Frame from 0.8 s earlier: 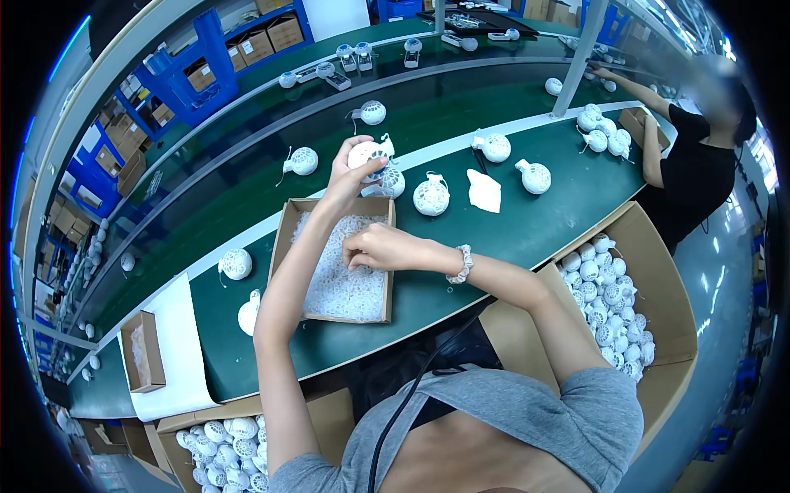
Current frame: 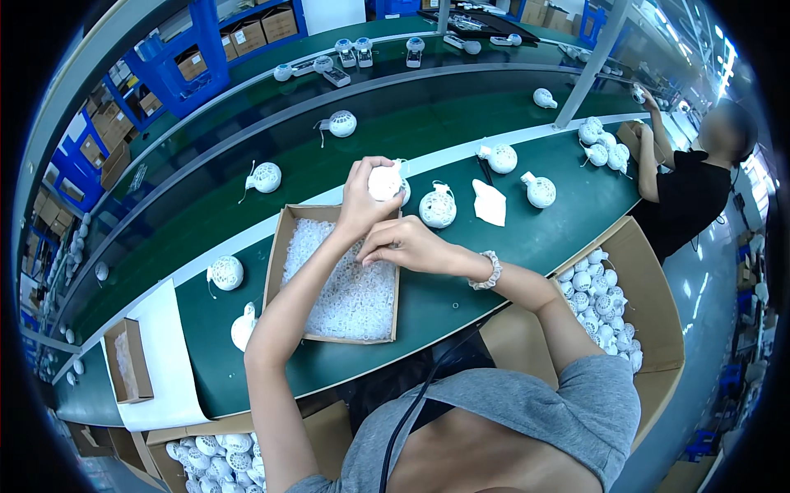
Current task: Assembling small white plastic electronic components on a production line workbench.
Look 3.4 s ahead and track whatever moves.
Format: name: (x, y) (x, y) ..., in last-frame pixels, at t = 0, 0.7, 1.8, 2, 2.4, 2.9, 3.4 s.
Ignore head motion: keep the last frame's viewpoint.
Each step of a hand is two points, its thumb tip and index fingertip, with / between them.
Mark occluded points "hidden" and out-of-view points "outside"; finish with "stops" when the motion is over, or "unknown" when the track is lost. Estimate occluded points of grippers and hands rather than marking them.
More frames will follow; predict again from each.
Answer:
white round plastic component with lattice face: (385, 184) (391, 194) (395, 200) (400, 197) (405, 201) (406, 214) (415, 200)
left hand: (401, 192)/(388, 164) (401, 206)/(396, 176) (398, 207)/(411, 190) (407, 208)/(425, 195) (410, 212)/(428, 204) (414, 227)/(426, 209) (418, 218)/(436, 205)
right hand: (371, 261)/(363, 263) (421, 188)/(421, 172) (436, 173)/(428, 166) (436, 175)/(431, 166) (434, 180)/(428, 174) (438, 186)/(432, 183) (434, 186)/(429, 177)

